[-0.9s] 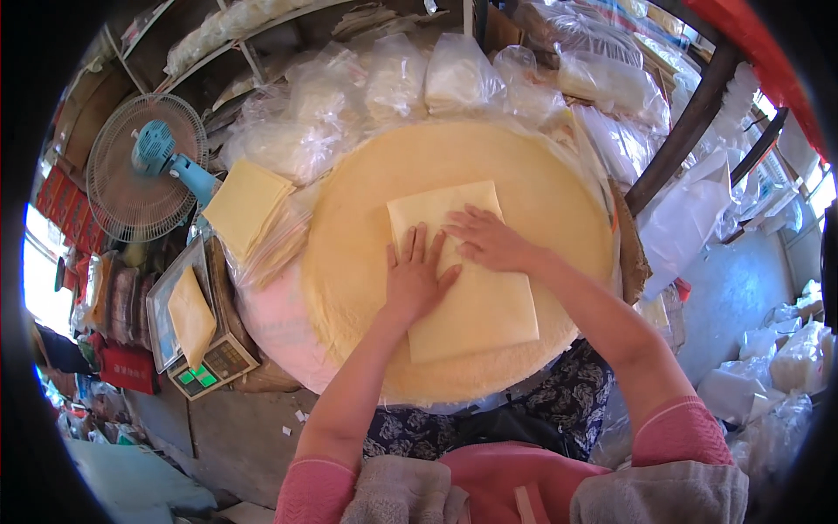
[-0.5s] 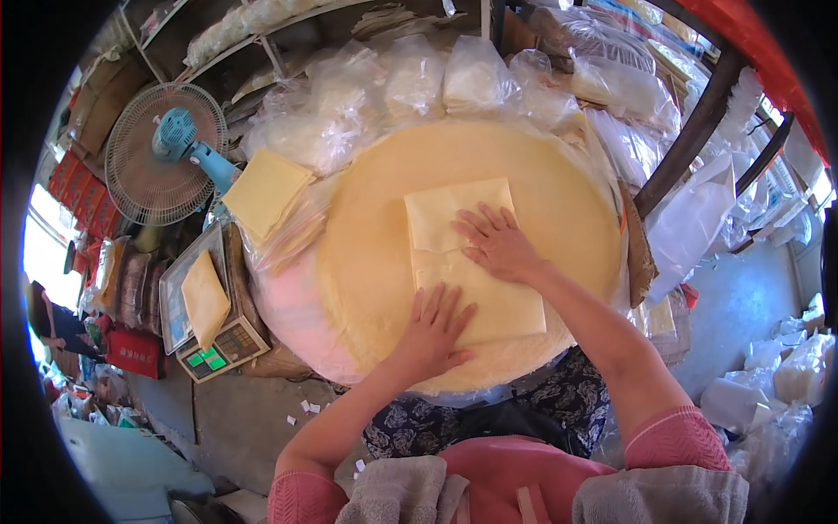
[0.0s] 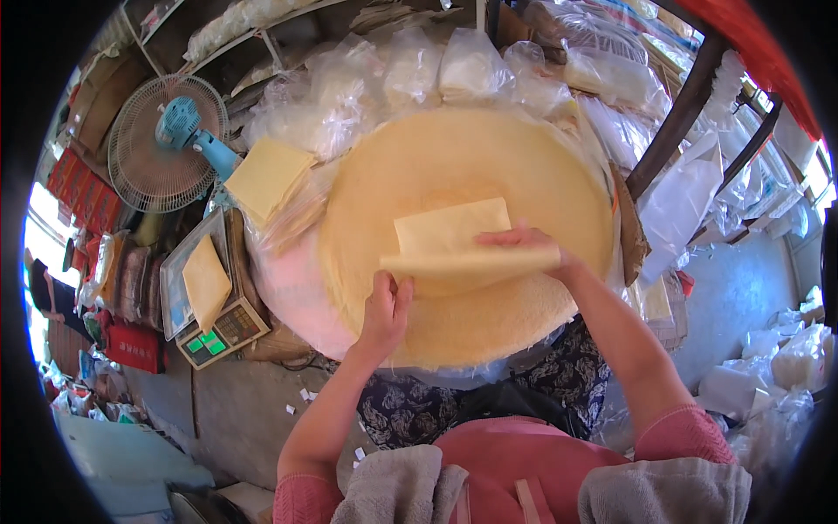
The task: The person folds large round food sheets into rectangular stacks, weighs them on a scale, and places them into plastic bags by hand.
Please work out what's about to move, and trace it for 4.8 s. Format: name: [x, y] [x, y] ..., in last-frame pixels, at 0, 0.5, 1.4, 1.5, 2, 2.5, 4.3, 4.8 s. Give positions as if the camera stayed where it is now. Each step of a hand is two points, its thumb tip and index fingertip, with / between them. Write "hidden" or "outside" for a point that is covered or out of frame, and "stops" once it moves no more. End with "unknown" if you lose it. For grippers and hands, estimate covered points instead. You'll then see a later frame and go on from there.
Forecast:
folded yellow food sheet: [461, 249] [455, 249] [451, 261] [428, 263] [420, 262] [420, 262] [197, 276] [195, 283]
folded yellow food sheet: [206, 280] [206, 280] [206, 280] [206, 280] [213, 283] [325, 224] [194, 272] [190, 279]
left hand: [411, 284]/[406, 281] [416, 274]/[401, 257] [436, 248]/[422, 227] [414, 259]/[400, 247] [210, 308]/[207, 312] [319, 281]/[310, 252] [190, 290]/[187, 292] [364, 373]/[366, 369]
right hand: [508, 224]/[489, 217] [499, 228]/[507, 222] [527, 231]/[532, 207] [522, 233]/[525, 209] [516, 237]/[516, 216] [461, 249]/[457, 231] [470, 272]/[469, 246] [479, 270]/[470, 242]

